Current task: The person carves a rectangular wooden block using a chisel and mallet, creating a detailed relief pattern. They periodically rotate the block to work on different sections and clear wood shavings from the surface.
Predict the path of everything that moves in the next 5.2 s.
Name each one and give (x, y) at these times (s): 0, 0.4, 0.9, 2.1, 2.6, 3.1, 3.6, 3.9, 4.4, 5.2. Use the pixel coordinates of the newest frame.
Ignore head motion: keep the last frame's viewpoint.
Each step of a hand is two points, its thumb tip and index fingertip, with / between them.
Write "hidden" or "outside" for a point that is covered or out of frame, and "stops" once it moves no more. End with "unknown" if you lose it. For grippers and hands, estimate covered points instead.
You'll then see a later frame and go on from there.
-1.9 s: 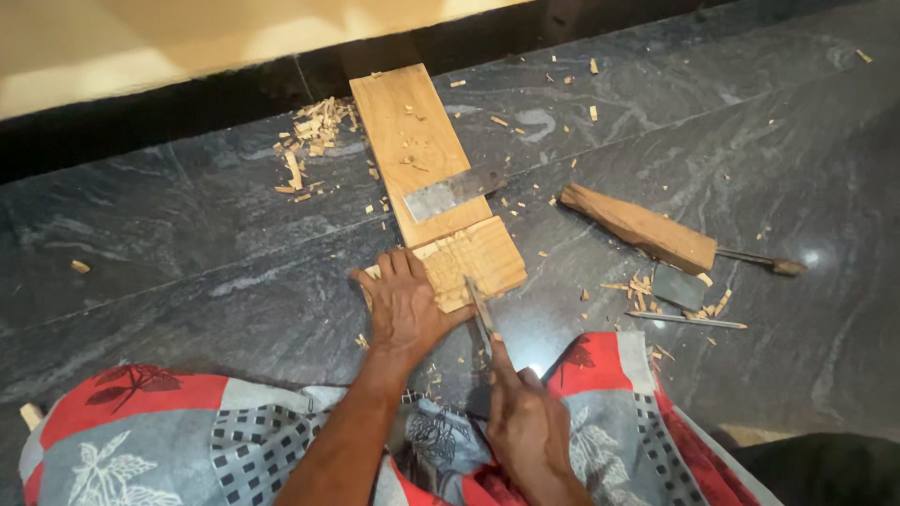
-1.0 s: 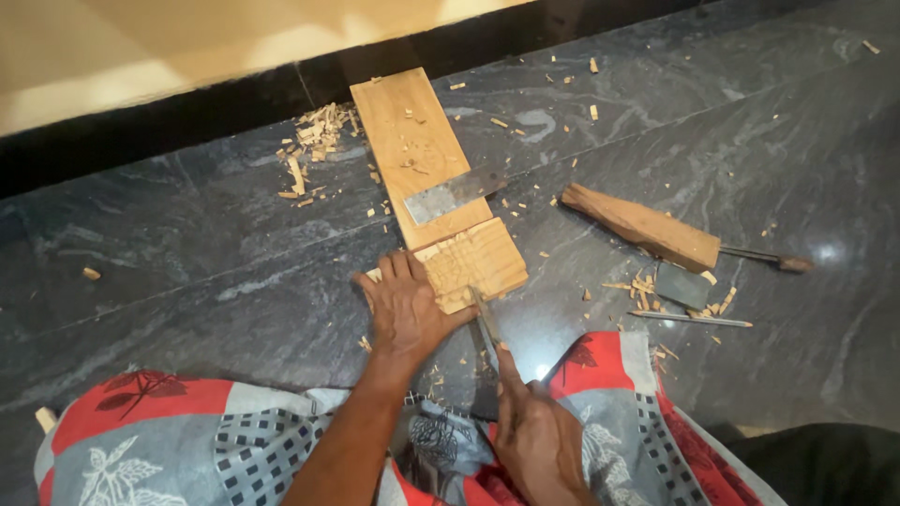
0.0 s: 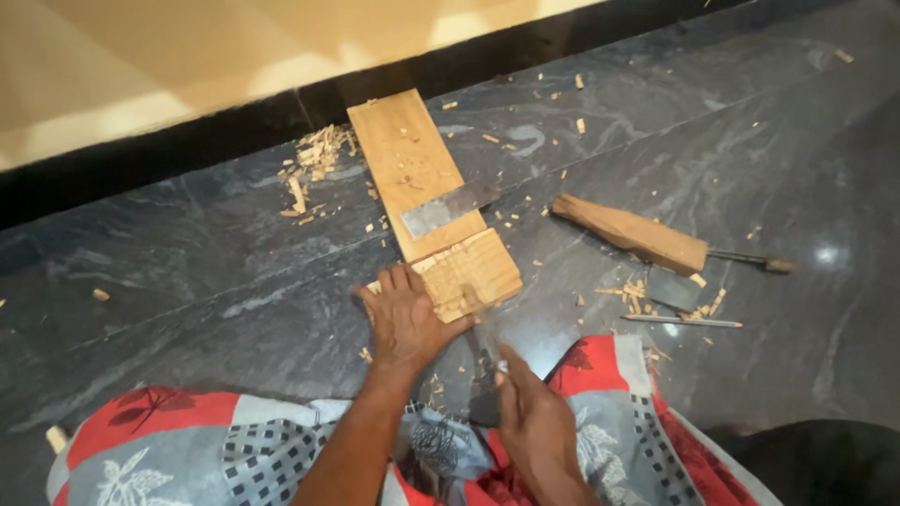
wooden-handled chisel: (496, 356) (514, 362) (513, 351) (517, 350) (515, 353) (539, 380) (546, 371) (524, 370) (522, 368) (513, 352)
right hand: (504, 381)/(506, 343) (523, 399)/(521, 348) (513, 388)/(510, 338) (518, 387)/(516, 338) (515, 396)/(515, 345) (553, 364)/(530, 340) (537, 398)/(549, 366) (532, 407)/(530, 356) (527, 407)/(522, 355) (520, 387)/(512, 341)

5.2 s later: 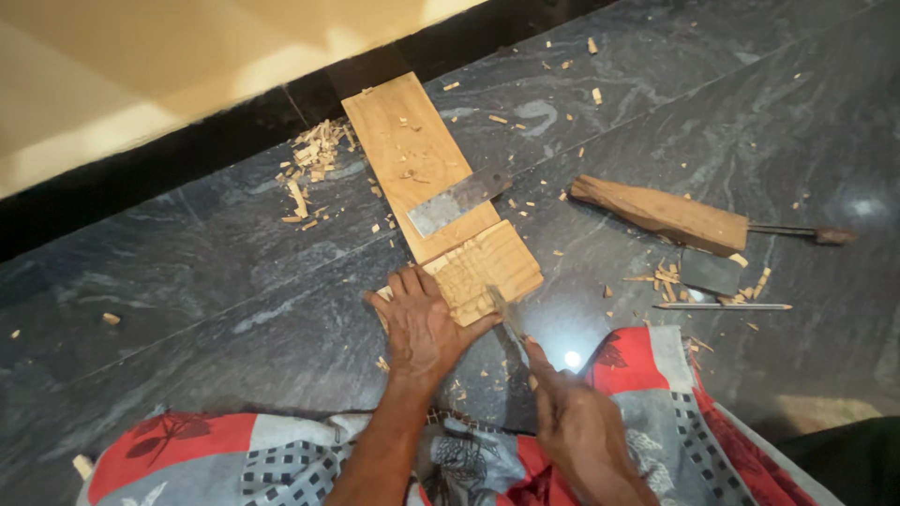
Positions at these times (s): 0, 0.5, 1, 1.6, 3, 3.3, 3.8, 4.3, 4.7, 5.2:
wooden-handled chisel: (532, 351) (531, 345) (563, 328) (553, 361) (552, 361) (541, 344) (548, 347) (543, 347) (547, 349) (585, 356)
right hand: (541, 389)/(530, 340) (539, 387)/(530, 338) (575, 378)/(578, 324) (563, 404)/(558, 349) (563, 408)/(557, 354) (553, 387)/(547, 341) (554, 393)/(550, 339) (550, 392)/(545, 338) (554, 388)/(548, 336) (581, 395)/(587, 352)

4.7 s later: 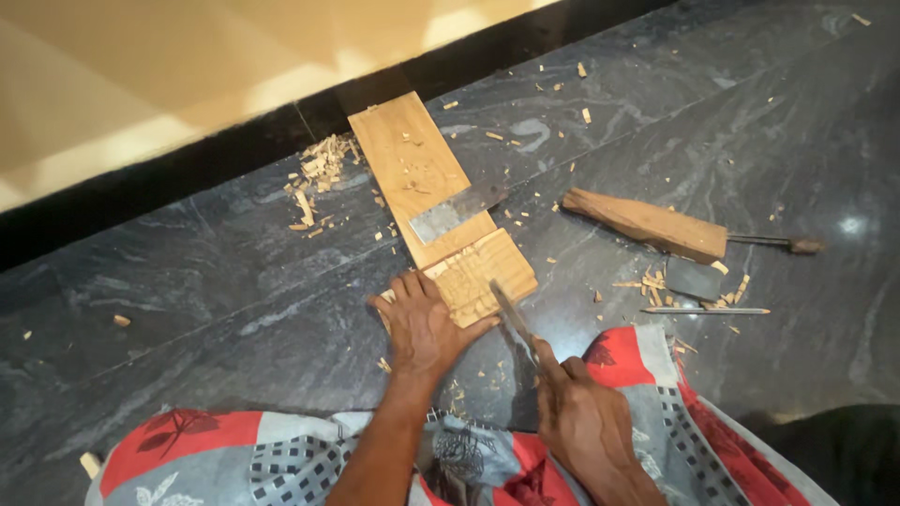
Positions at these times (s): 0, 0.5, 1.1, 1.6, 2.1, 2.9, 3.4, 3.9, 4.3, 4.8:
wooden-handled chisel: (537, 349) (572, 355) (539, 373) (538, 366) (538, 366) (525, 349) (522, 347) (537, 368) (528, 371) (518, 354)
right hand: (544, 386)/(538, 336) (570, 391)/(575, 351) (551, 411)/(541, 356) (547, 407)/(541, 355) (548, 406)/(539, 351) (526, 386)/(525, 343) (526, 386)/(527, 346) (542, 410)/(552, 360) (535, 409)/(533, 357) (528, 395)/(522, 348)

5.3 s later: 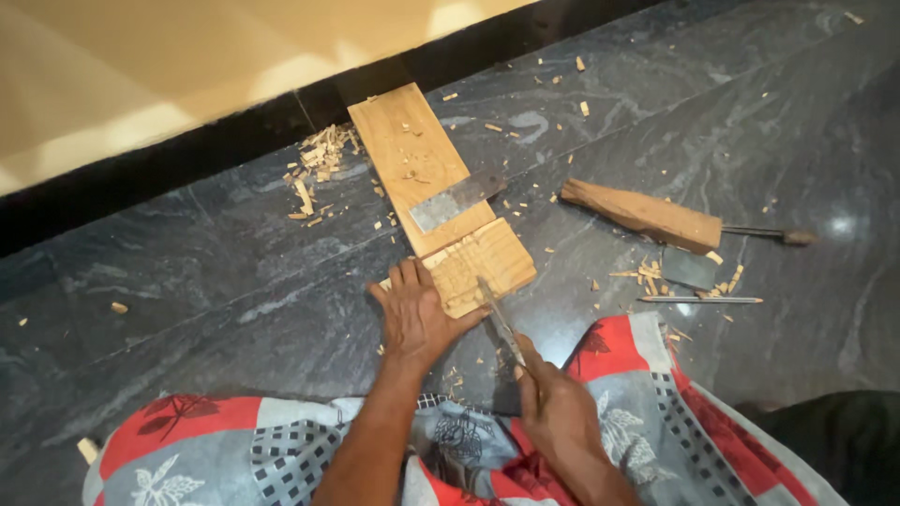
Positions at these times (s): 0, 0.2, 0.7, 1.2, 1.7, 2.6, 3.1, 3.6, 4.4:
wooden-handled chisel: (516, 349) (572, 346) (534, 367) (536, 362) (534, 360) (526, 359) (521, 349) (541, 370) (524, 364)
right hand: (519, 377)/(519, 337) (563, 377)/(582, 337) (547, 411)/(540, 351) (546, 406)/(536, 349) (540, 403)/(532, 351) (529, 402)/(523, 347) (525, 396)/(520, 340) (546, 412)/(551, 353) (533, 403)/(528, 357)

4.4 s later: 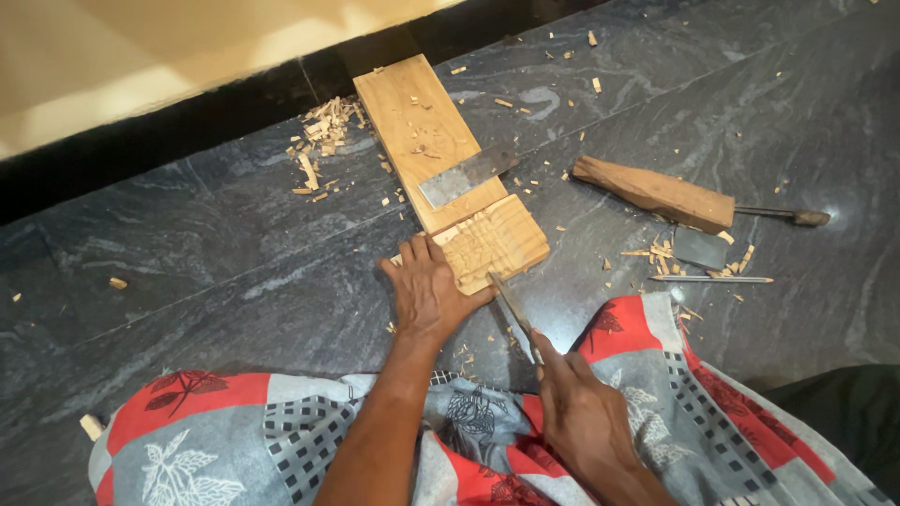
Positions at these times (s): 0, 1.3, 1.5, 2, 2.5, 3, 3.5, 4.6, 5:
right hand: (544, 379)/(539, 335) (535, 386)/(528, 334) (536, 393)/(528, 337) (534, 386)/(529, 330) (532, 385)/(530, 330) (531, 384)/(526, 325) (524, 390)/(522, 326) (531, 386)/(525, 322) (533, 391)/(522, 323)

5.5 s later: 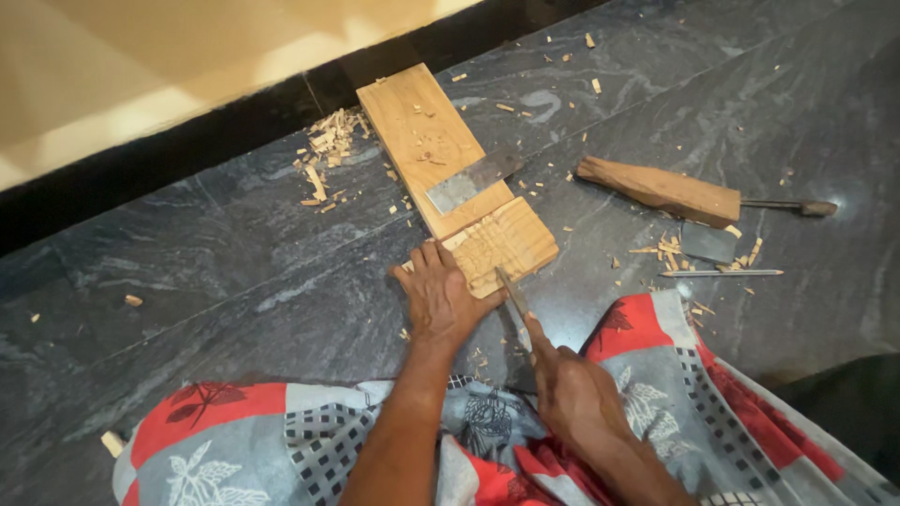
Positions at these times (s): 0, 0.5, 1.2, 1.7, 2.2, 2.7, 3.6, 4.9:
wooden-handled chisel: (533, 326) (524, 333) (594, 328) (626, 347) (717, 329) (662, 312) (654, 306) (660, 314)
carved wooden block: (481, 256) (480, 256) (483, 255) (477, 268) (480, 283) (486, 292) (483, 271) (476, 273)
left hand: (508, 294)/(446, 251) (505, 297)/(445, 254) (491, 300)/(495, 262) (469, 315)/(504, 278) (477, 309)/(483, 296) (612, 364)/(644, 313) (438, 310)/(424, 265) (398, 282)/(376, 235)
right hand: (542, 371)/(534, 320) (529, 375)/(526, 321) (587, 340)/(588, 312) (619, 340)/(617, 309) (723, 330)/(692, 306) (675, 306)/(644, 317) (672, 302)/(643, 296) (678, 311)/(654, 296)

